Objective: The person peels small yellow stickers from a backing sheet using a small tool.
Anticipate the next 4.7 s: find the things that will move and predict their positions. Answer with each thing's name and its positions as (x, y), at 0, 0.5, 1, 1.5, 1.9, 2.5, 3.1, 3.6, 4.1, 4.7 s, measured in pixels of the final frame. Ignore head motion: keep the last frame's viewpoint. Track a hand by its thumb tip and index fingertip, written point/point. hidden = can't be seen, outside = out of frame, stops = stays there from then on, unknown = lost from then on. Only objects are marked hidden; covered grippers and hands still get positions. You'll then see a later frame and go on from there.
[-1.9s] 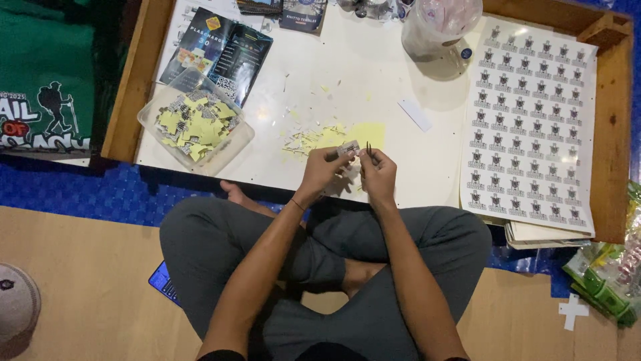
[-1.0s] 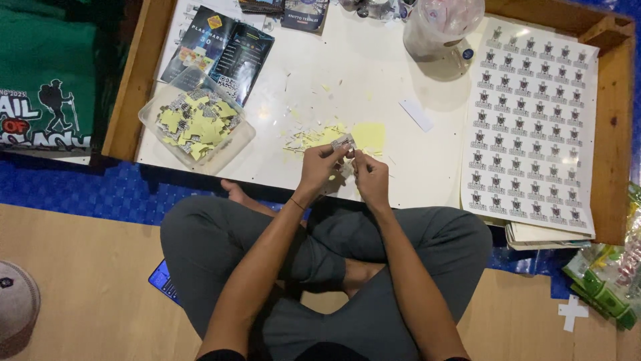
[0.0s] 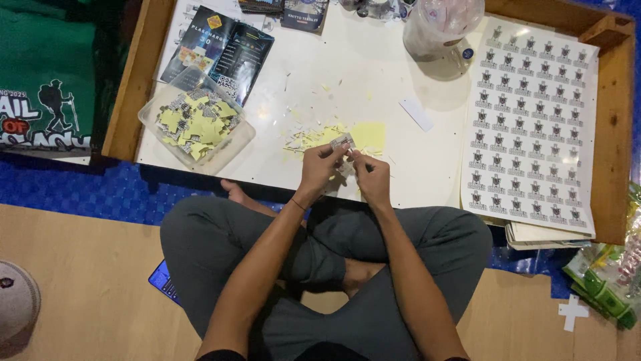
small dark snips: (355, 155) (370, 154) (355, 150) (352, 153) (353, 154) (352, 154) (351, 154) (371, 154) (353, 152) (353, 154)
left hand: (344, 145)/(341, 157) (354, 148)/(348, 151) (344, 141)/(343, 141) (345, 143)/(344, 142) (345, 144)/(346, 143) (344, 144)/(345, 143) (343, 142)/(342, 141) (350, 146)/(348, 145) stops
right hand: (353, 151)/(353, 176) (361, 150)/(360, 153) (358, 150)/(351, 153) (354, 150)/(345, 162) (355, 149)/(348, 171) (354, 146)/(348, 167) (354, 151)/(345, 163) (362, 149)/(360, 152) (359, 149)/(345, 154) (358, 151)/(349, 165)

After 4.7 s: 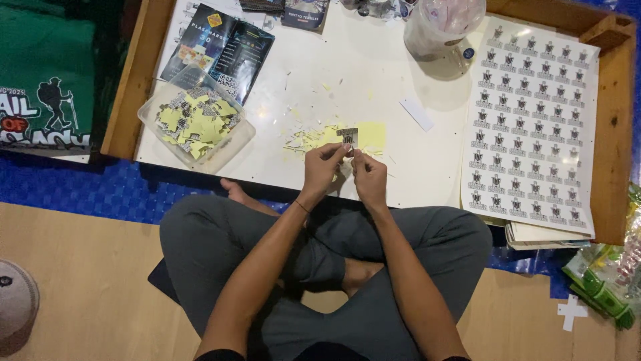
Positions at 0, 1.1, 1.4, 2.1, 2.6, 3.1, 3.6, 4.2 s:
small printed logo sticker: (348, 137) (344, 136) (363, 145) (350, 135) (357, 139) (357, 141) (353, 136) (350, 144)
small dark snips: (354, 153) (354, 152) (376, 156) (357, 150) (355, 155) (355, 155) (355, 154) (371, 155)
right hand: (359, 150)/(349, 165) (363, 149)/(351, 157) (365, 151)/(365, 151) (360, 149)/(348, 153) (358, 149)/(348, 164) (357, 148)/(353, 170) (356, 149)/(350, 152) (363, 148)/(361, 149)

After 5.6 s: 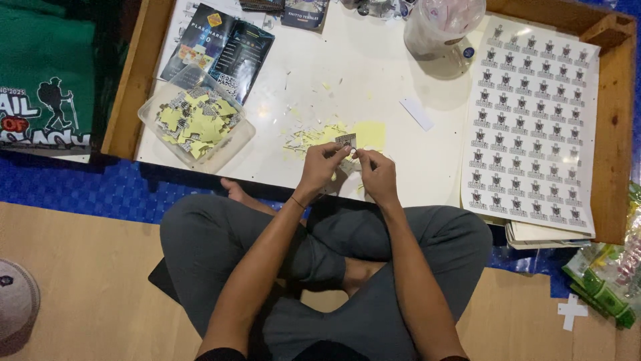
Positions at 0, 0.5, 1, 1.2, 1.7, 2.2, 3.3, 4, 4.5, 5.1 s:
left hand: (351, 147)/(348, 150) (351, 151)/(347, 134) (344, 145)/(346, 145) (346, 145)/(345, 140) (344, 144)/(342, 138) (346, 144)/(345, 140) (348, 146)/(346, 143) (346, 146)/(343, 144) (356, 147)/(353, 145) (340, 140)/(344, 147)
right hand: (359, 150)/(351, 157) (358, 151)/(354, 161) (359, 150)/(353, 160) (360, 151)/(352, 163) (358, 147)/(355, 173) (359, 149)/(355, 170) (357, 150)/(358, 171) (357, 151)/(355, 167) (358, 151)/(357, 151) (359, 146)/(346, 158)

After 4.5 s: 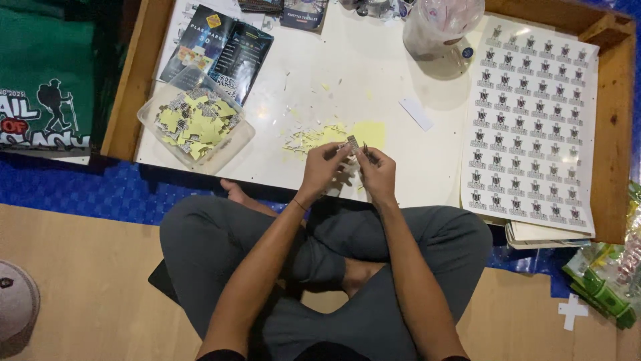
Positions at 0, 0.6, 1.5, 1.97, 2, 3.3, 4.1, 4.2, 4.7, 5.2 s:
small printed logo sticker: (350, 145) (345, 135) (350, 139) (350, 140) (350, 140) (358, 151) (361, 154) (361, 154) (362, 155) (345, 142)
small dark snips: (368, 152) (352, 150) (354, 154) (355, 154) (354, 154) (374, 149) (363, 149) (363, 149) (368, 146) (360, 147)
left hand: (356, 147)/(353, 145) (340, 140)/(344, 147) (346, 144)/(349, 152) (347, 147)/(348, 151) (347, 146)/(348, 151) (358, 151)/(357, 145) (358, 152)/(357, 146) (359, 152)/(358, 147) (358, 152)/(357, 147) (338, 138)/(337, 134)
right hand: (358, 151)/(356, 151) (359, 146)/(346, 158) (359, 147)/(350, 163) (358, 148)/(348, 162) (357, 148)/(348, 161) (360, 146)/(361, 150) (369, 142)/(360, 161) (371, 142)/(361, 160) (375, 141)/(358, 146) (367, 142)/(354, 149)

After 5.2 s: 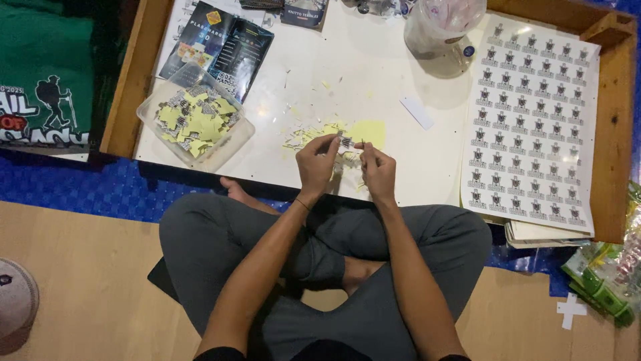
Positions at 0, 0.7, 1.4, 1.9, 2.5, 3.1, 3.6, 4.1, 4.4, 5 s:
left hand: (338, 138)/(336, 133) (342, 141)/(342, 137) (344, 141)/(342, 137) (343, 141)/(343, 138) (343, 141)/(343, 137) (344, 141)/(342, 138) (349, 143)/(346, 130) (345, 142)/(342, 152) stops
right hand: (367, 142)/(354, 149) (358, 147)/(352, 159) (358, 144)/(354, 164) (359, 146)/(356, 169) (359, 144)/(356, 167) (359, 147)/(353, 161) (353, 151)/(353, 154) (351, 150)/(348, 153) (352, 151)/(347, 163) (351, 152)/(351, 167)

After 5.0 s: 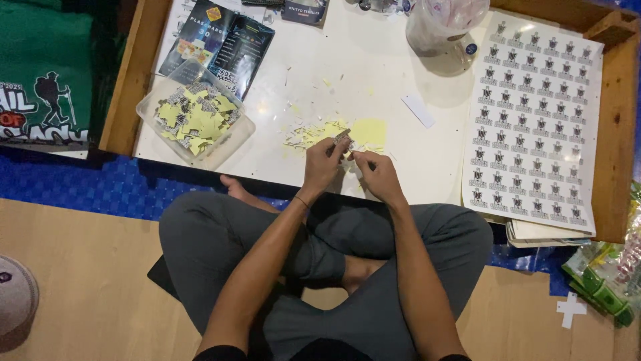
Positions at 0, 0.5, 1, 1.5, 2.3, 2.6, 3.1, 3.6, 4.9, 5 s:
left hand: (347, 141)/(344, 153) (348, 143)/(343, 154) (348, 145)/(343, 156) (339, 140)/(342, 139) (342, 140)/(340, 136) (342, 140)/(340, 137) (345, 140)/(343, 137) (353, 143)/(348, 139) (351, 143)/(352, 145) (350, 143)/(350, 144)
right hand: (352, 151)/(352, 166) (356, 153)/(351, 168) (355, 154)/(354, 172) (357, 148)/(343, 157) (349, 145)/(340, 164) (351, 144)/(340, 162) (349, 147)/(341, 155) (356, 149)/(355, 151) (357, 150)/(352, 162) (355, 147)/(349, 158)

